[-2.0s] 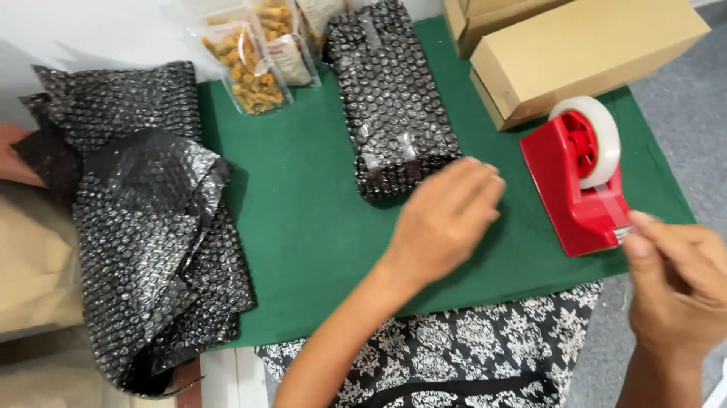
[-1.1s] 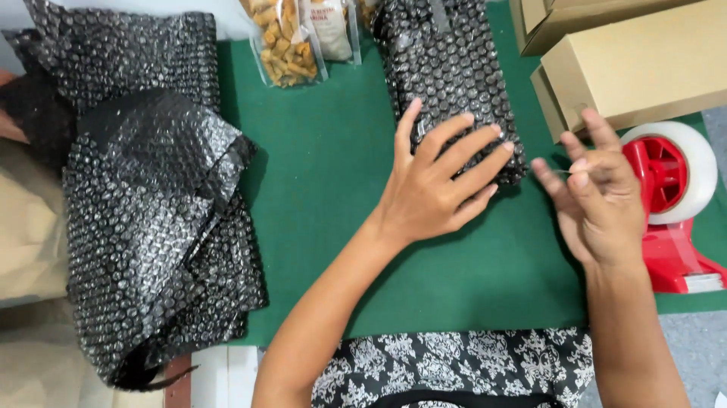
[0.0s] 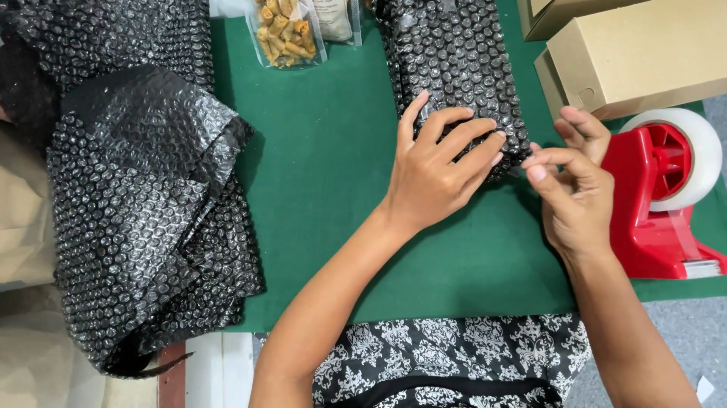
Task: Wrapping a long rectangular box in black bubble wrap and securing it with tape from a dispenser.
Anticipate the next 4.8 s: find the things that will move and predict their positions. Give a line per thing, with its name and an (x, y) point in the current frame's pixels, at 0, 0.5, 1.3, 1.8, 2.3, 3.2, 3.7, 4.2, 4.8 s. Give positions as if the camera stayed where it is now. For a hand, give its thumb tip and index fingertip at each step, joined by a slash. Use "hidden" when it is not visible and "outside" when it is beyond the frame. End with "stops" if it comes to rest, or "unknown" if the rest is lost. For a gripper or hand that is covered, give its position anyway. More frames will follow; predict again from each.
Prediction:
long box wrapped in black bubble wrap: (453, 75) (453, 75) (453, 75) (451, 65) (439, 95) (419, 153) (428, 127) stops
small piece of clear tape: (517, 165) (510, 154) (510, 145) (519, 143) hidden hidden hidden hidden hidden
left hand: (498, 146)/(500, 140) (508, 153)/(496, 137) (511, 152)/(498, 144) (510, 157)/(506, 127) (474, 142)/(401, 66) (426, 188)/(328, 144) (403, 133)/(367, 70) (400, 133)/(370, 77) (385, 168)/(386, 131)
right hand: (531, 167)/(533, 163) (519, 157)/(524, 157) (516, 141)/(532, 130) (525, 112)/(524, 94) (457, 216)/(457, 169) (553, 165)/(530, 141) (527, 201)/(524, 169) (497, 205)/(503, 171) (488, 225)/(479, 200)

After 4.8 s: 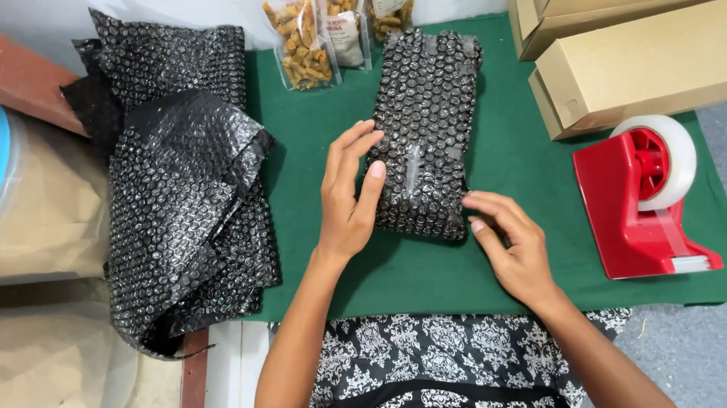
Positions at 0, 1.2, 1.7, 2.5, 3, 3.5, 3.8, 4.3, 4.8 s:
small piece of clear tape: hidden hidden hidden (683, 274) (681, 277) (600, 215) (549, 176) (461, 155) (447, 164)
left hand: (379, 165)/(381, 135) (394, 203)/(393, 178) (657, 259)/(641, 237) (686, 266)/(656, 255) (674, 274)/(651, 256) (609, 268)/(592, 259) (421, 168)/(426, 162) (400, 186)/(411, 174) (403, 187)/(413, 169)
right hand: (479, 222)/(469, 199) (555, 232)/(557, 222) (687, 240)/(681, 234) (692, 275)/(705, 281) (683, 272)/(695, 280) outside (548, 187)/(586, 130) (460, 152)/(464, 146) (447, 162)/(444, 164)

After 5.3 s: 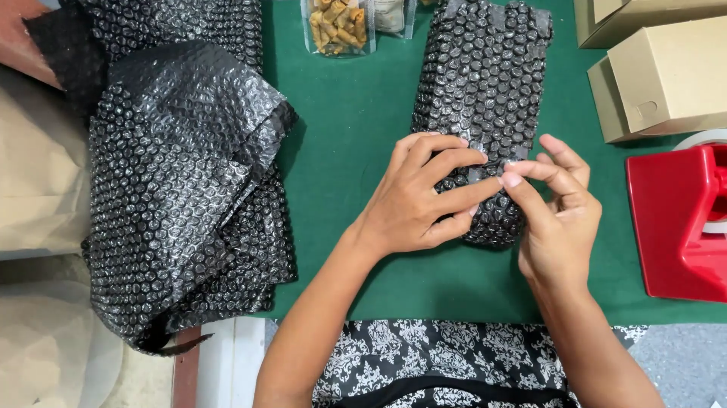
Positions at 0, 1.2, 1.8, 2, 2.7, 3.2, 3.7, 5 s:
left hand: (472, 195)/(498, 185) (478, 197)/(502, 188) (594, 242)/(592, 200) outside outside outside outside (715, 296)/(724, 279)
right hand: (508, 173)/(519, 166) (535, 172)/(518, 154) (627, 273)/(628, 257) outside outside outside outside outside

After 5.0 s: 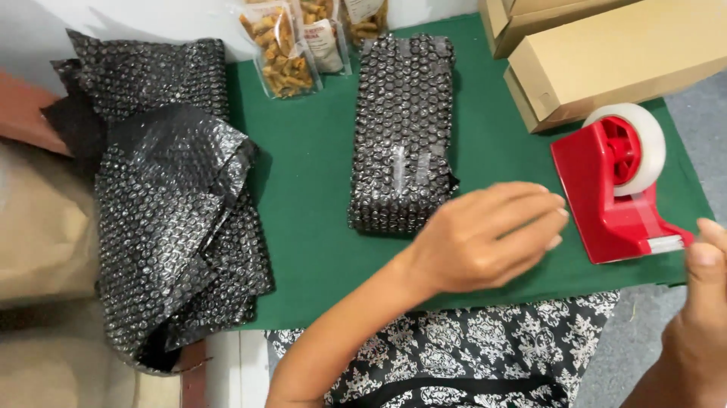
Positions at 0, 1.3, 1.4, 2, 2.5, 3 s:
small piece of clear tape: hidden (386, 188) (379, 192) (372, 184) stops
left hand: (554, 233)/(557, 218) (367, 170)/(354, 184) (365, 171)/(353, 185) (358, 172)/(354, 184) (372, 194)/(348, 185) (368, 185)/(350, 187)
right hand: (683, 238)/(686, 219) (393, 190)/(392, 183) (387, 192)/(385, 186) (385, 186)/(383, 182) (380, 190)/(382, 175) (374, 169)/(379, 118)

